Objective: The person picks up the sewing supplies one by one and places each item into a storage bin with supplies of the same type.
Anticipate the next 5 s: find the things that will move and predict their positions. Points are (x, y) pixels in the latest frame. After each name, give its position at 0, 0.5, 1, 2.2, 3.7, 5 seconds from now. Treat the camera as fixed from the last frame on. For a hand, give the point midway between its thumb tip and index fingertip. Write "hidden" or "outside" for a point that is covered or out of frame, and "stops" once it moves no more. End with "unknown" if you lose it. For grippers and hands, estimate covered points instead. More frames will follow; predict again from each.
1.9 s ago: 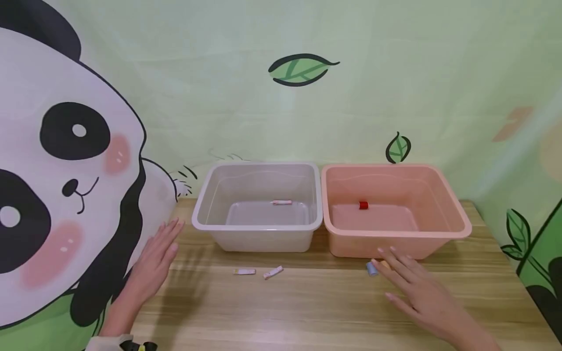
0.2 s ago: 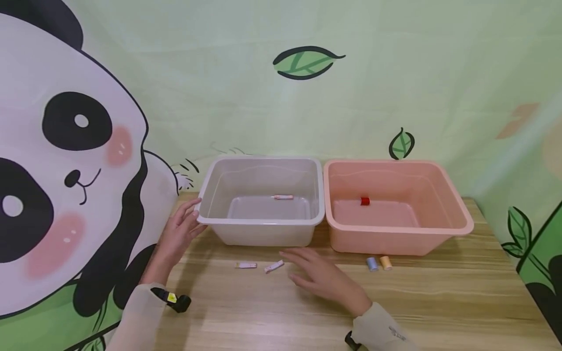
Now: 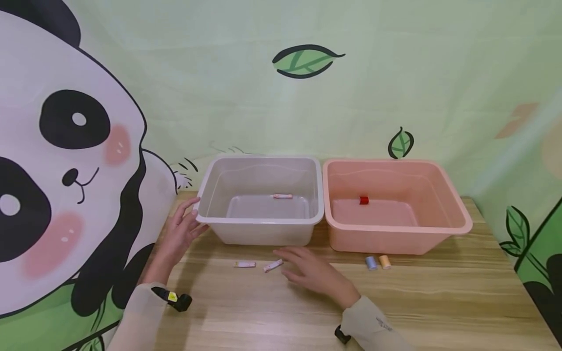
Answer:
small pink-and-white tube: (273, 265) (272, 266) (277, 265) (269, 254) (280, 174) (272, 160)
right hand: (276, 255) (272, 256) (276, 257) (269, 248) (280, 176) (271, 160)

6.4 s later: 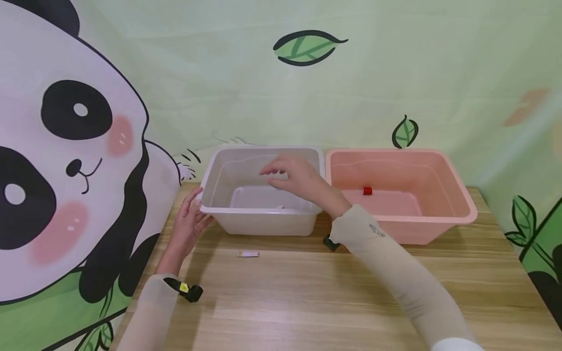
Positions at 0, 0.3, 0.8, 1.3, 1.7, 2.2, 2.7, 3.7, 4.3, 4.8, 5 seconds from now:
small white tube with yellow tip: (249, 253) (249, 253) (249, 253) (249, 253) (249, 253) (249, 253) (249, 253) (248, 247) (250, 241) (250, 240) (251, 237)
right hand: (262, 178) (264, 196) (265, 227) (261, 241) (260, 243) (253, 245) (251, 246) (253, 240) (256, 236) (257, 235) (258, 233)

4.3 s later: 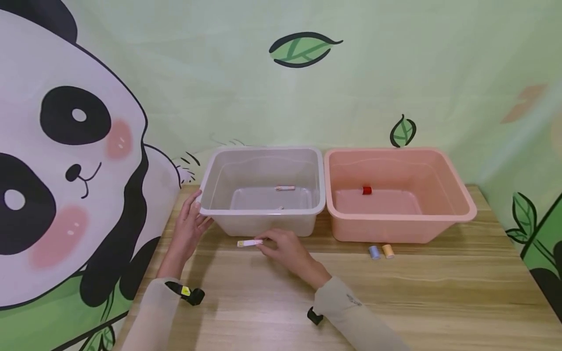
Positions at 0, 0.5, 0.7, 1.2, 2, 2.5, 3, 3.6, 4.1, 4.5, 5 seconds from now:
small white tube with yellow tip: (249, 243) (249, 242) (249, 238) (254, 222) (263, 195) (264, 181) (266, 165) (267, 143) (278, 157) (302, 191) (302, 191)
right hand: (255, 238) (256, 237) (257, 234) (263, 219) (270, 195) (271, 182) (273, 167) (273, 146) (279, 154) (283, 154) (288, 153)

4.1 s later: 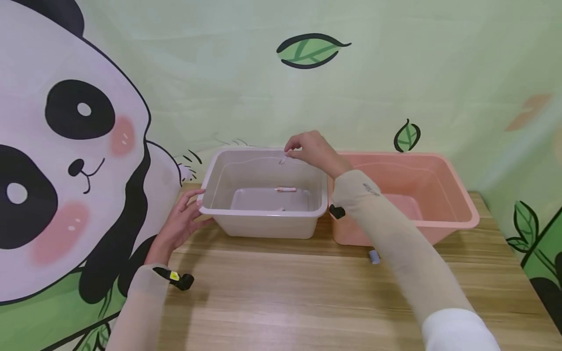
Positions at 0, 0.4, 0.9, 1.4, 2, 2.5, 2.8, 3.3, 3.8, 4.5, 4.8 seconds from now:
small white tube with yellow tip: (284, 158) (307, 192) stops
right hand: (283, 155) (286, 154) (291, 154) (297, 163) (319, 175) (335, 184) (345, 191) (353, 208) (358, 226) (381, 242) (388, 245)

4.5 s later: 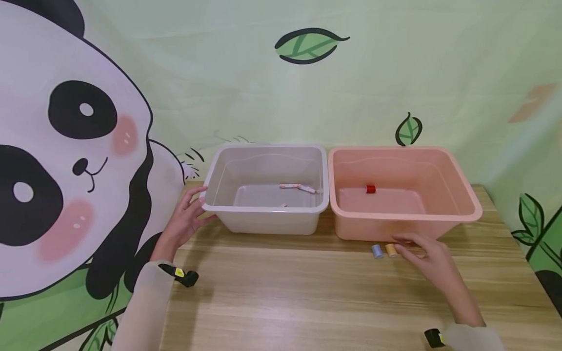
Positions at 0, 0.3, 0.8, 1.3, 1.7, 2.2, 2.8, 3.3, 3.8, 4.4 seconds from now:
orange thread spool: (391, 250) (391, 250) (390, 249) (388, 248) (392, 248) (394, 245) (392, 237) (390, 223) (392, 208) (401, 182)
right hand: (382, 237) (390, 240) (382, 242) (378, 243) (383, 244) (385, 242) (382, 235) (381, 222) (383, 208) (392, 185)

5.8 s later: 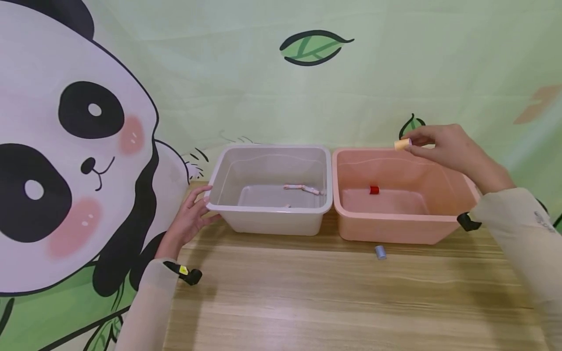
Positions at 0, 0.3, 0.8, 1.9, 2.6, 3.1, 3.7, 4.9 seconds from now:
orange thread spool: (402, 144) (403, 142) (398, 144) (418, 204) stops
right hand: (392, 149) (391, 147) (385, 148) (385, 153) (391, 167) (393, 196) (382, 220) (381, 245)

